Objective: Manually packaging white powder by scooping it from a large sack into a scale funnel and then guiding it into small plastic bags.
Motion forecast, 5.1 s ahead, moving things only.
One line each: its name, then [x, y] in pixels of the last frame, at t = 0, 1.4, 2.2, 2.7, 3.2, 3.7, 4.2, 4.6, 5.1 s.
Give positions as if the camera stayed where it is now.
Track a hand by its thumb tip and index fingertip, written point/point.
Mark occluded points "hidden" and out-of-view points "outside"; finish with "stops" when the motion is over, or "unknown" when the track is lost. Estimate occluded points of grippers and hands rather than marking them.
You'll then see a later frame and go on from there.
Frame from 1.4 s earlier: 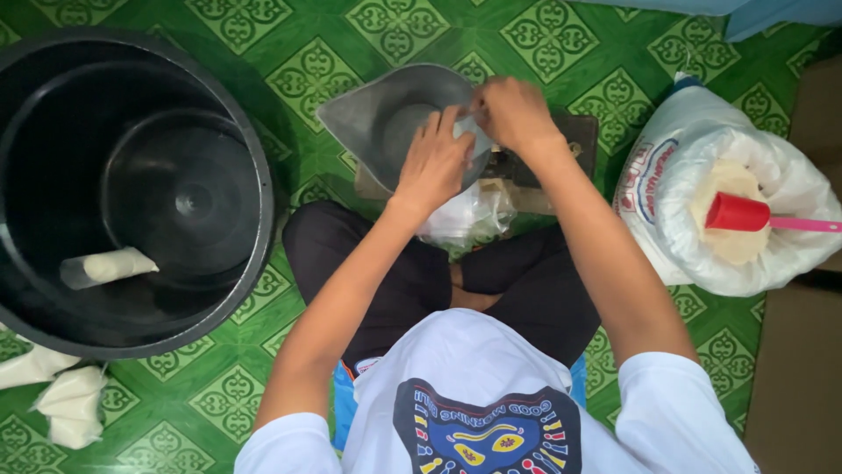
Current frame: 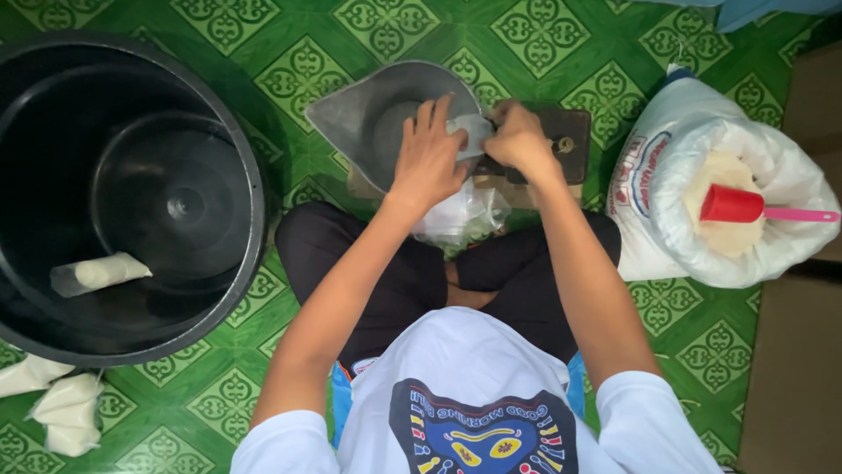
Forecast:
red plastic cup: [732, 204] [732, 204] [732, 204] [732, 204] [732, 204] [732, 204] [741, 202] [737, 200] [776, 175]
left hand: [465, 165]/[457, 150] [463, 169]/[465, 147] [472, 167]/[456, 140] [472, 165]/[457, 134] [452, 141]/[450, 110] [581, 285]/[559, 237] [608, 258]/[572, 225] [603, 253]/[572, 223] [607, 248]/[571, 222]
right hand: [485, 146]/[493, 119] [472, 124]/[472, 104] [477, 116]/[476, 121] [474, 125]/[483, 109] [490, 115]/[500, 123] [619, 169]/[630, 146] [731, 213]/[773, 201] [713, 213]/[770, 201] [747, 199]/[821, 166]

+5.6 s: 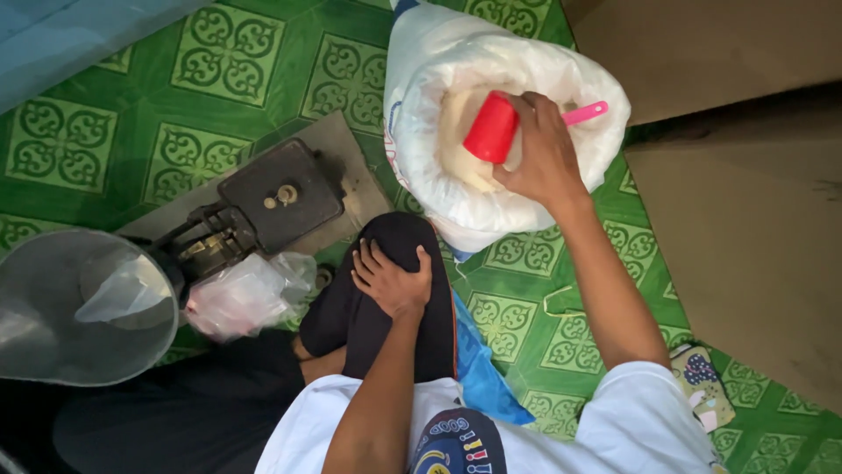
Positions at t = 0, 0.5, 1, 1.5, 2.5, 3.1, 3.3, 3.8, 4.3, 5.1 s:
red plastic cup: [492, 128] [531, 135] [521, 139] [529, 141] [492, 142] [211, 220] [176, 224] [151, 231] [105, 258] [81, 277]
small clear plastic bag of powder: [125, 292] [125, 292] [125, 292] [125, 292] [125, 292] [125, 292] [125, 292] [135, 282] [126, 286] [106, 301]
left hand: [421, 247]/[374, 242] [421, 249]/[374, 241] [420, 250]/[372, 242] [419, 252]/[371, 243] [425, 261]/[375, 244] [288, 351]/[288, 332] [153, 343]/[146, 336] [105, 297]/[128, 272] [116, 298]/[118, 264] [132, 322]/[123, 305]
right hand: [495, 171]/[510, 100] [510, 158]/[558, 128] [523, 145]/[542, 137] [547, 147]/[547, 131] [507, 159]/[523, 126] [193, 248]/[232, 194] [160, 257]/[195, 199] [148, 265]/[161, 198] [122, 297]/[88, 236] [109, 312]/[53, 269]

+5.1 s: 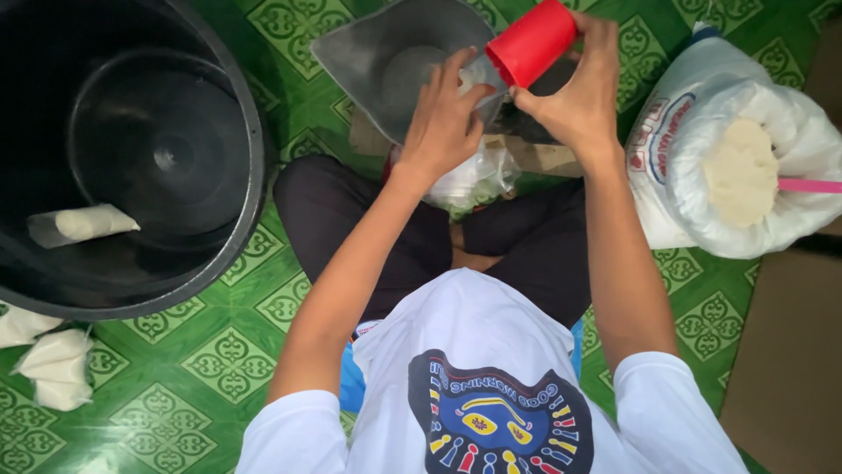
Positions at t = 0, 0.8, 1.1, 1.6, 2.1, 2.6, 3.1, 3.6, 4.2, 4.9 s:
red plastic cup: [531, 43] [531, 44] [529, 47] [526, 47] [526, 47] [525, 46] [522, 48] [522, 49] [519, 49] [543, 58]
left hand: [474, 110]/[491, 91] [472, 116]/[489, 89] [449, 115]/[448, 73] [448, 124]/[446, 73] [450, 126]/[449, 75] [452, 128]/[450, 77] [453, 128]/[451, 78] [449, 131]/[451, 80] [450, 132]/[451, 81] [466, 155]/[468, 106]
right hand: [515, 85]/[565, 19] [513, 83]/[566, 23] [511, 81]/[564, 23] [508, 84]/[559, 22] [508, 86]/[559, 24] [508, 86]/[558, 25] [503, 84]/[556, 23] [504, 84]/[555, 24] [499, 81]/[550, 26] [550, 77]/[572, 45]

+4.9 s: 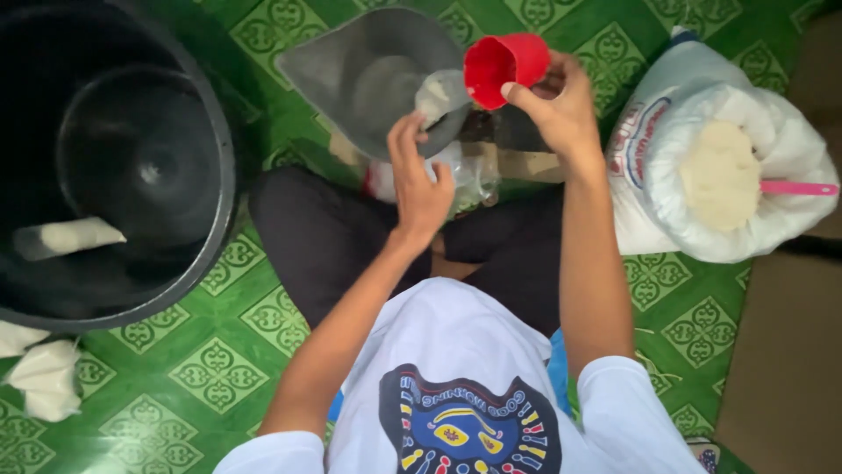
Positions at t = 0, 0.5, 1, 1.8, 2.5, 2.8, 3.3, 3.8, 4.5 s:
red plastic cup: [504, 68] [638, 113] [773, 184] [731, 143] [778, 155] [800, 176] [735, 170] [751, 175] [755, 177]
left hand: [432, 165]/[428, 117] [563, 246]/[543, 210] [576, 211]/[547, 194] stops
right hand: [510, 88]/[533, 55] [641, 126]/[664, 113] [742, 192]/[807, 186] [705, 167]/[763, 136] [745, 186]/[824, 150] [753, 193]/[837, 179] [703, 179]/[760, 176] [750, 185]/[772, 186] [766, 190]/[772, 182]

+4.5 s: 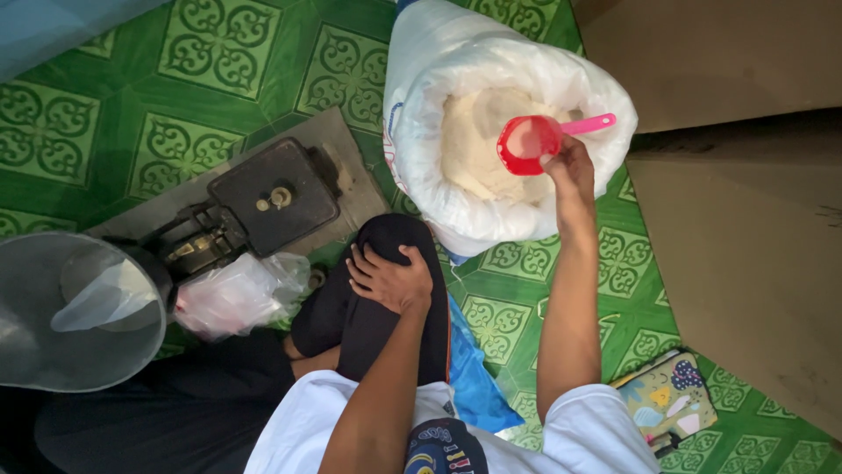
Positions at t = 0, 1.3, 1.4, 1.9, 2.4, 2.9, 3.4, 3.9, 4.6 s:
red plastic cup: [530, 144] [332, 220] [280, 227] [152, 246] [104, 265] [60, 294] [85, 281] [135, 248] [87, 296]
small clear plastic bag of powder: [107, 298] [107, 298] [107, 298] [120, 297] [133, 274] [132, 281] [122, 290] [151, 259] [144, 264]
left hand: [402, 248]/[366, 247] [373, 323]/[359, 288] [352, 341]/[347, 314] [123, 335]/[116, 314] [143, 310]/[143, 293] [150, 315]/[144, 298] [129, 319]/[133, 307] [122, 285]/[122, 267] [142, 290]/[108, 257]
right hand: [542, 157]/[553, 136] [347, 231]/[363, 200] [290, 239]/[310, 202] [153, 266]/[168, 204] [130, 292]/[103, 222] [98, 320]/[49, 266] [103, 309]/[92, 246] [130, 274]/[160, 212] [88, 324]/[111, 273]

